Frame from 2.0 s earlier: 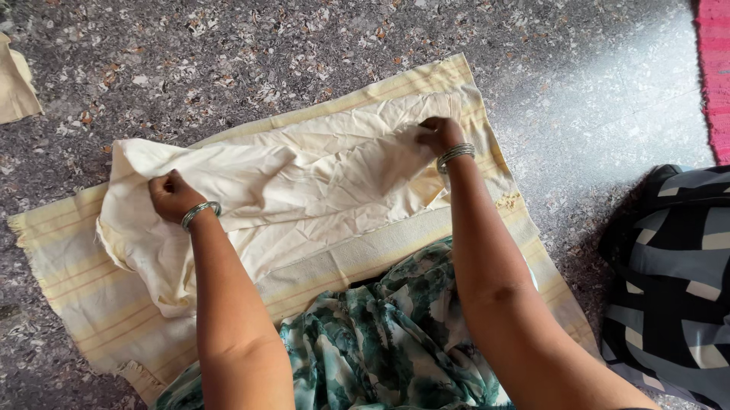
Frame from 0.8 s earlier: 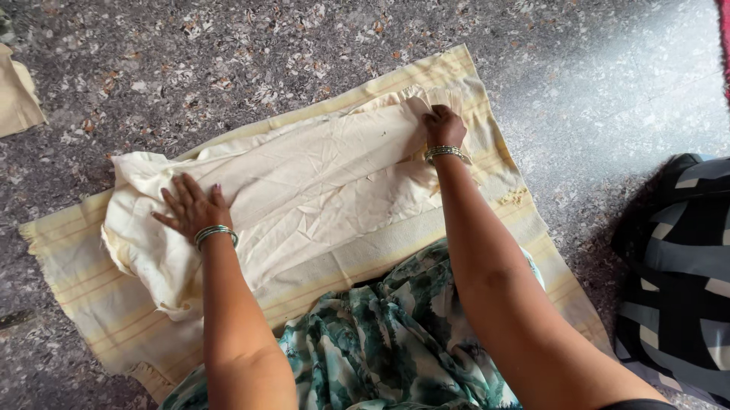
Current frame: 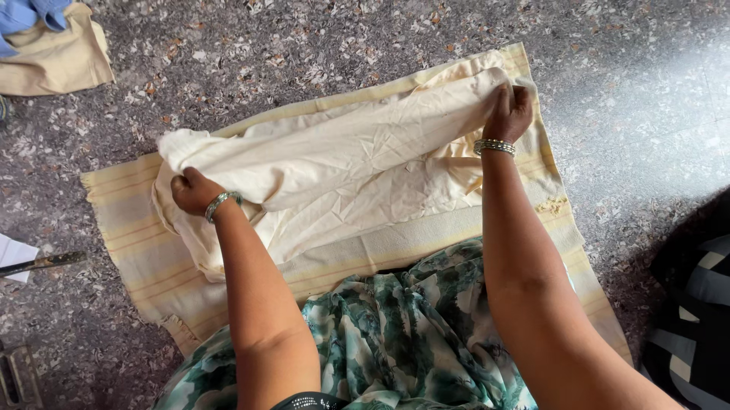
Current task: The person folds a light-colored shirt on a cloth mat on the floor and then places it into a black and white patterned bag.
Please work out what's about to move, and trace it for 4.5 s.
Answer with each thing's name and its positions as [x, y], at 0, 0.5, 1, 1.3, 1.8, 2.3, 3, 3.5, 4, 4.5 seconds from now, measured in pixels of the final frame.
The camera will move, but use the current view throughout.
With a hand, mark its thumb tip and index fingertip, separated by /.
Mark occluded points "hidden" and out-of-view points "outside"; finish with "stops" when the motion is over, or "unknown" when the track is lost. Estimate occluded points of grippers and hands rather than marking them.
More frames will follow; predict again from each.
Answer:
left hand: [182, 168]/[192, 179] [276, 132]/[254, 122] [231, 162]/[219, 162] [220, 156]/[212, 151] [322, 149]/[294, 127] [221, 162]/[185, 151] [356, 147]/[323, 120] [281, 161]/[255, 139] [275, 231]/[248, 212] [239, 219]/[244, 214]
right hand: [507, 85]/[504, 91] [485, 86]/[486, 83] [501, 78]/[500, 75] [475, 108]/[482, 91] [377, 134]/[390, 100] [430, 114]/[454, 90] [428, 116]/[452, 92] [430, 117]/[453, 94] [412, 111]/[440, 80] [282, 203]/[270, 183]

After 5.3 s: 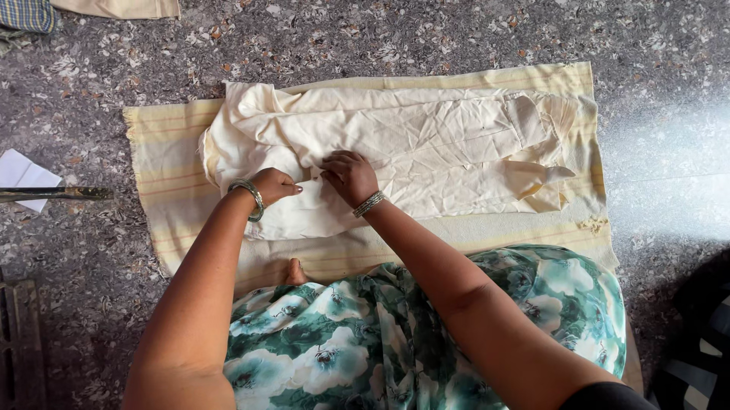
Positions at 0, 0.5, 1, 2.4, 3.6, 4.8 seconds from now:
cream collared shirt: [382, 156] [384, 153] [384, 149] [367, 148] [365, 148] [337, 153]
left hand: [299, 191]/[286, 194] [284, 167]/[274, 172] [348, 184]/[343, 146] [472, 184]/[469, 151] [475, 183]/[472, 150] [387, 130]/[415, 117]
right hand: [325, 175]/[324, 165] [315, 170]/[317, 149] [318, 185]/[320, 155] [529, 154]/[539, 147] [532, 155]/[557, 155] [450, 157]/[454, 114]

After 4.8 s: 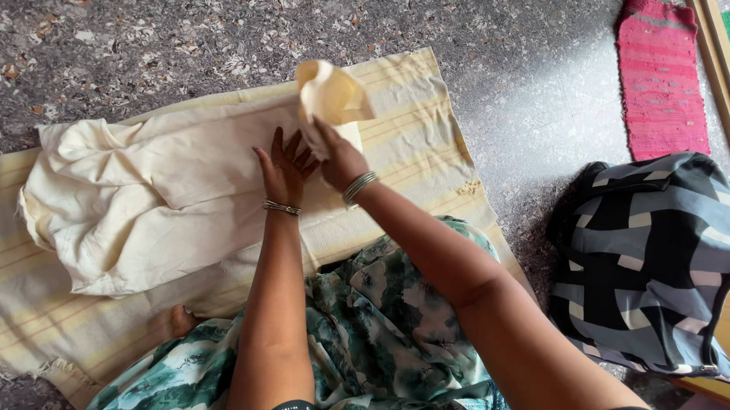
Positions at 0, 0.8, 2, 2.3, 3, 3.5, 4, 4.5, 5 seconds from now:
cream collared shirt: [205, 188] [181, 195] [191, 188] [192, 184] [186, 188] [186, 185] [181, 192] [184, 197] [186, 190]
left hand: [254, 150]/[282, 129] [229, 168]/[231, 162] [234, 215]/[232, 220] [203, 227]/[202, 234] [222, 143]/[219, 152] [282, 149]/[261, 123] [233, 139]/[196, 121] [295, 128]/[279, 101] [260, 130]/[222, 108]
right hand: [328, 161]/[317, 119] [252, 162]/[247, 138] [263, 158]/[263, 128] [265, 157]/[267, 124] [274, 140]/[268, 115] [274, 132]/[277, 98] [276, 147]/[286, 113] [289, 143]/[293, 114] [283, 145]/[289, 111]

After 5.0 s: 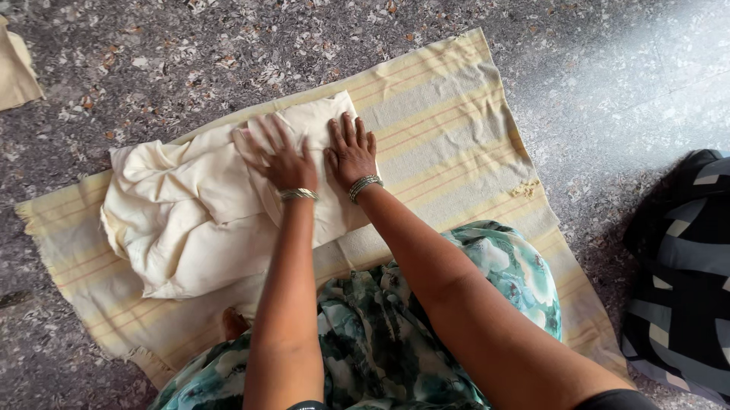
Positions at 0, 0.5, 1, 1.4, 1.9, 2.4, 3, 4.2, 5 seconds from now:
cream collared shirt: [240, 196] [244, 191] [242, 192] [236, 198] [285, 190] [283, 197] [281, 191] [232, 193] [230, 196]
left hand: [306, 138]/[272, 119] [277, 175]/[242, 159] [309, 192]/[282, 169] [299, 183]/[270, 161] [361, 198]/[337, 167] [349, 204]/[328, 178] [342, 206]/[338, 182] [258, 232]/[260, 229] [239, 231]/[244, 255]
right hand: [328, 152]/[333, 119] [345, 138]/[371, 114] [338, 153]/[350, 147] [326, 155]/[329, 134] [399, 157]/[406, 141] [386, 163]/[387, 143] [373, 161]/[374, 136] [284, 191]/[285, 157] [268, 236]/[257, 209]

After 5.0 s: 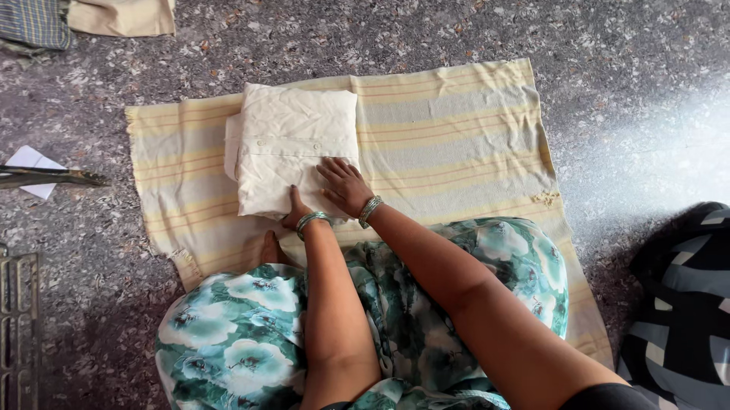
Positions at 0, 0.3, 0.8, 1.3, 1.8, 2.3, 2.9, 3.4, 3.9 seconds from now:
cream collared shirt: [297, 150] [298, 152] [296, 151] [294, 148] [299, 117] [388, 153] [396, 151] [367, 118] [364, 144]
left hand: [293, 186]/[287, 213] [291, 195]/[282, 222] [284, 179]/[279, 188] [278, 172]/[283, 172] [293, 139]/[291, 129] [414, 217]/[408, 190] [367, 157]/[352, 163] [327, 144]/[315, 143] [319, 159]/[298, 151]
right hand: [323, 191]/[320, 165] [320, 192]/[321, 164] [322, 189]/[319, 164] [325, 178]/[320, 162] [367, 130]/[356, 126] [469, 114]/[441, 118] [428, 143]/[430, 149] [415, 121]/[419, 107] [432, 120]/[423, 132]

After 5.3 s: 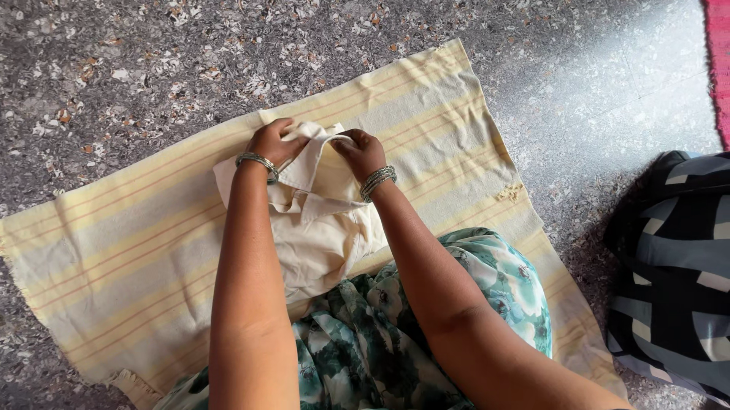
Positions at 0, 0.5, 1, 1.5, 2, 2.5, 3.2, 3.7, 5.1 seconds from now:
cream collared shirt: [306, 205] [300, 203] [285, 191] [294, 192] [296, 191] [293, 208] [292, 200] [295, 199] [290, 193]
left hand: [305, 133]/[297, 120] [290, 126]/[276, 110] [280, 202]/[244, 181] [311, 251]/[285, 224] [292, 261]/[290, 250] [305, 245]/[279, 228] [285, 211]/[248, 203] [292, 177]/[265, 154] [304, 173]/[272, 154]
right hand: [336, 142]/[338, 138] [342, 139]/[343, 115] [308, 154]/[319, 122] [330, 233]/[331, 223] [353, 241]/[342, 229] [332, 224]/[324, 210] [310, 191]/[325, 158] [299, 188]/[317, 151] [333, 151]/[355, 124]

